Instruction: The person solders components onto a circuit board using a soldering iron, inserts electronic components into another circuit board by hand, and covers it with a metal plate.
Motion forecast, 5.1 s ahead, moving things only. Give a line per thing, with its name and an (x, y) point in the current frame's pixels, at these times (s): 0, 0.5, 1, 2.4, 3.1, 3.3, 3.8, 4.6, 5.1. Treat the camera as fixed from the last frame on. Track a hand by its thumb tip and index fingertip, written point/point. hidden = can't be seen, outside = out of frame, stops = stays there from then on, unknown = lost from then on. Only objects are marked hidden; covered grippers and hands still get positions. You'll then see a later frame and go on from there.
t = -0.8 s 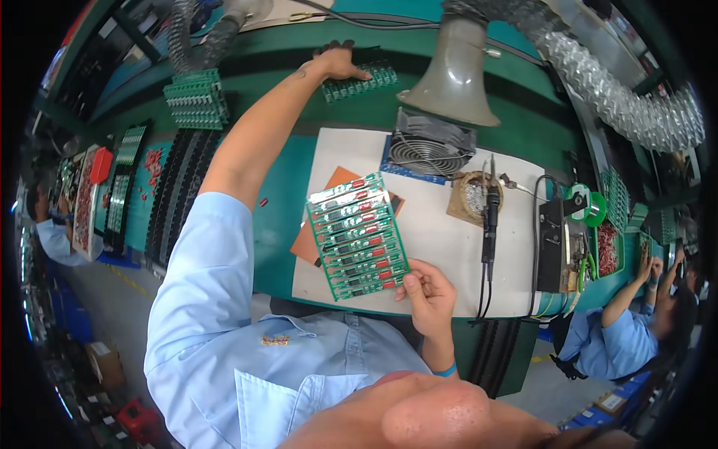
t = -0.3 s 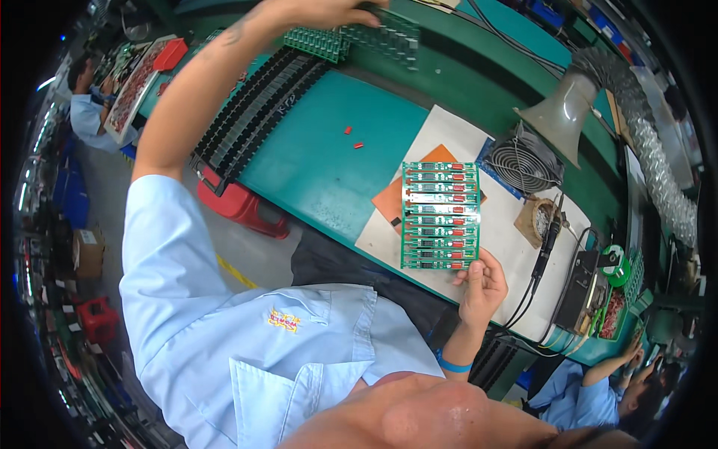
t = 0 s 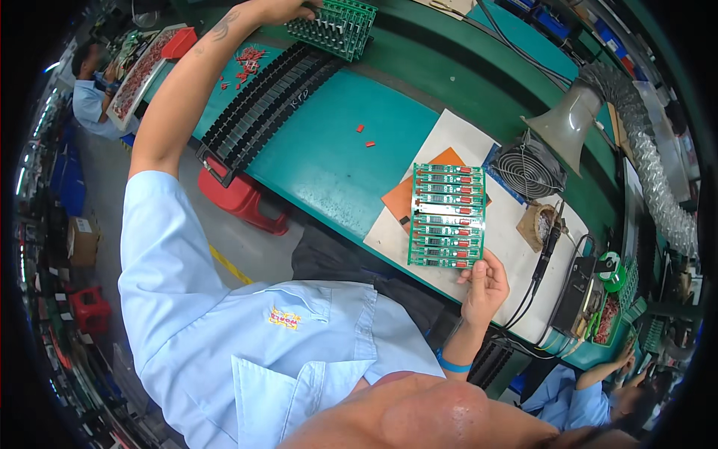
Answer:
green circuit board with red components: (448, 217) (447, 218) (443, 217) (358, 265) (336, 163) (336, 160) (334, 153) (376, 195) (388, 203)
metal plate with orange face: (403, 196) (403, 196) (403, 196) (403, 196) (443, 202) (442, 202) (436, 238) (448, 214) (424, 199)
left hand: (312, 17)/(314, 13) (312, 23)/(318, 15) (363, 150)/(374, 130) (347, 198)/(404, 257) (282, 153)/(358, 123) unknown
right hand: (477, 264)/(479, 249) (477, 263)/(481, 249) (475, 265)/(478, 250) (425, 242)/(414, 232) (408, 187)/(447, 152) (405, 194)/(444, 152) (373, 282)/(380, 223) (462, 216)/(477, 182) (422, 209)/(445, 177)

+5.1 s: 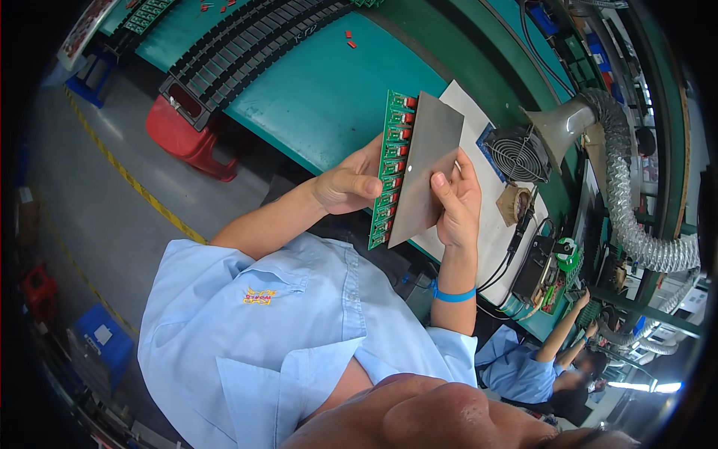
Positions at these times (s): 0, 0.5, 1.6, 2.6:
green circuit board with red components: (395, 166) (399, 169) (415, 177) (446, 179)
metal plate with orange face: (427, 166) (428, 172) (447, 174) (482, 212)
left hand: (376, 195)/(414, 131) (381, 200)/(418, 133) (404, 221)/(408, 128) (431, 198)/(429, 172)
right hand: (431, 178)/(447, 147) (431, 180)/(445, 146) (454, 187)/(470, 153) (457, 217)/(481, 201)

